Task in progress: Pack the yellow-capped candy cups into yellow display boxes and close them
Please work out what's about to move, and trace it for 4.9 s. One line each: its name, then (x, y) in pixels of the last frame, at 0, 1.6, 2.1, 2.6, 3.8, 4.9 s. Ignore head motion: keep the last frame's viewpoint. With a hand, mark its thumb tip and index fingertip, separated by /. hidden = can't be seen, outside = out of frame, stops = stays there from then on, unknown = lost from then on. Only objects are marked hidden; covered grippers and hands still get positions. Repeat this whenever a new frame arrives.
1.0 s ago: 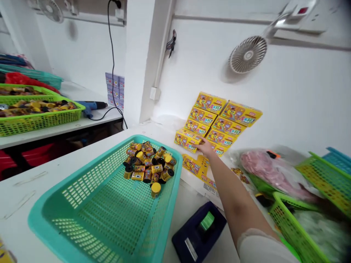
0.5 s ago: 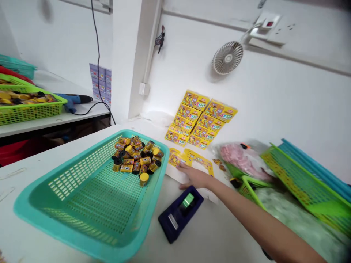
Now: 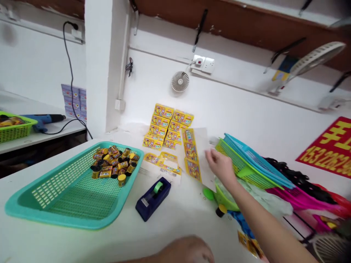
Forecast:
yellow display box with window lid: (196, 156) (219, 238) (208, 229) (194, 232) (194, 244) outside
left hand: (214, 258)/(215, 244) (210, 229)/(203, 227) (181, 198)/(175, 184) (189, 217)/(170, 198) outside/(194, 225) outside/(202, 262)
right hand: (204, 153)/(205, 154) (271, 227)/(252, 195) unknown

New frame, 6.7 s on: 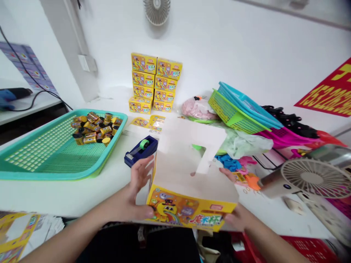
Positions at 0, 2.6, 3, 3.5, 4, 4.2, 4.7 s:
yellow display box with window lid: (192, 186) (167, 170) (168, 171) (170, 173) (169, 171) (168, 172) (167, 180)
handful of yellow-capped candy cups: hidden (87, 130) (79, 151) (81, 164) (83, 153) (84, 148) (171, 159)
left hand: (156, 208)/(148, 162) (95, 114)/(92, 110) (92, 142)/(90, 138) (92, 173)/(101, 148) unknown
right hand: (222, 217)/(215, 171) (186, 163)/(183, 154) unknown

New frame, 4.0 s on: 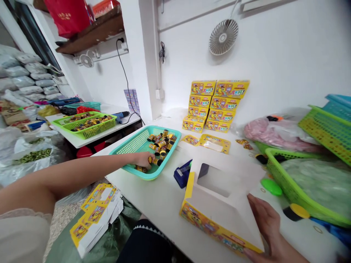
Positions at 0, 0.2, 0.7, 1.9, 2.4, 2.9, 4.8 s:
yellow display box with window lid: (222, 206) (221, 207) (220, 217) (219, 211) (218, 210) (214, 209) (219, 212)
handful of yellow-capped candy cups: (149, 158) (150, 155) (229, 192) (213, 214) (210, 216) (209, 215) (213, 220)
right hand: (244, 239)/(251, 201) (243, 238)/(252, 200) (242, 249)/(258, 200) (244, 262)/(255, 203) (245, 262)/(250, 205) outside/(243, 205) outside/(237, 209)

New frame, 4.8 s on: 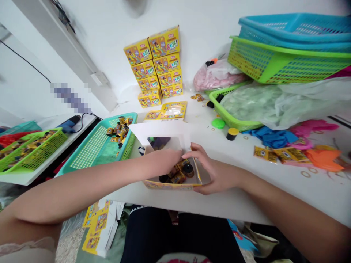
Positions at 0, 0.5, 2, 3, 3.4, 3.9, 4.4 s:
yellow display box with window lid: (173, 167) (172, 166) (172, 170) (170, 174) (175, 175) (187, 181) (182, 179)
left hand: (174, 168)/(181, 159) (176, 176)/(183, 166) (181, 167)/(182, 166) (128, 112)/(132, 102) (152, 120)/(148, 79) (188, 124)/(190, 64) unknown

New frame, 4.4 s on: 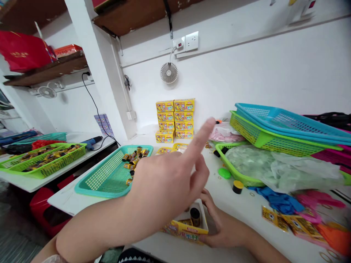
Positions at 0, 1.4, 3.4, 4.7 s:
yellow display box with window lid: (188, 223) (180, 206) (181, 201) (180, 202)
handful of yellow-capped candy cups: (180, 207) (180, 207) (193, 208) (187, 212)
yellow-capped candy cup: (195, 216) (182, 189) hidden hidden
left hand: (195, 157)/(203, 122) (185, 189)/(181, 183) (191, 212)/(190, 215) (186, 215)/(198, 206)

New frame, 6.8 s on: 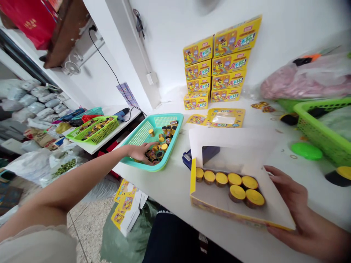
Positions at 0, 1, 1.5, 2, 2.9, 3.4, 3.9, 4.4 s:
yellow display box with window lid: hidden (232, 186) (232, 186) (224, 186) stops
handful of yellow-capped candy cups: (154, 154) (160, 151) (151, 144) (151, 163) (180, 170) (179, 182) (184, 164) (169, 170)
yellow-capped candy cup: hidden hidden hidden (137, 144) (244, 154) hidden hidden hidden
yellow-capped candy cup: hidden hidden hidden (131, 178) (162, 170) (160, 183) (176, 174) (209, 187)
left hand: (148, 166)/(156, 142) (159, 164)/(166, 148) (154, 150)/(160, 141) (127, 159)/(159, 130) (166, 151)/(186, 149) (164, 163)/(183, 160) (176, 153)/(186, 155) (168, 157)/(175, 157)

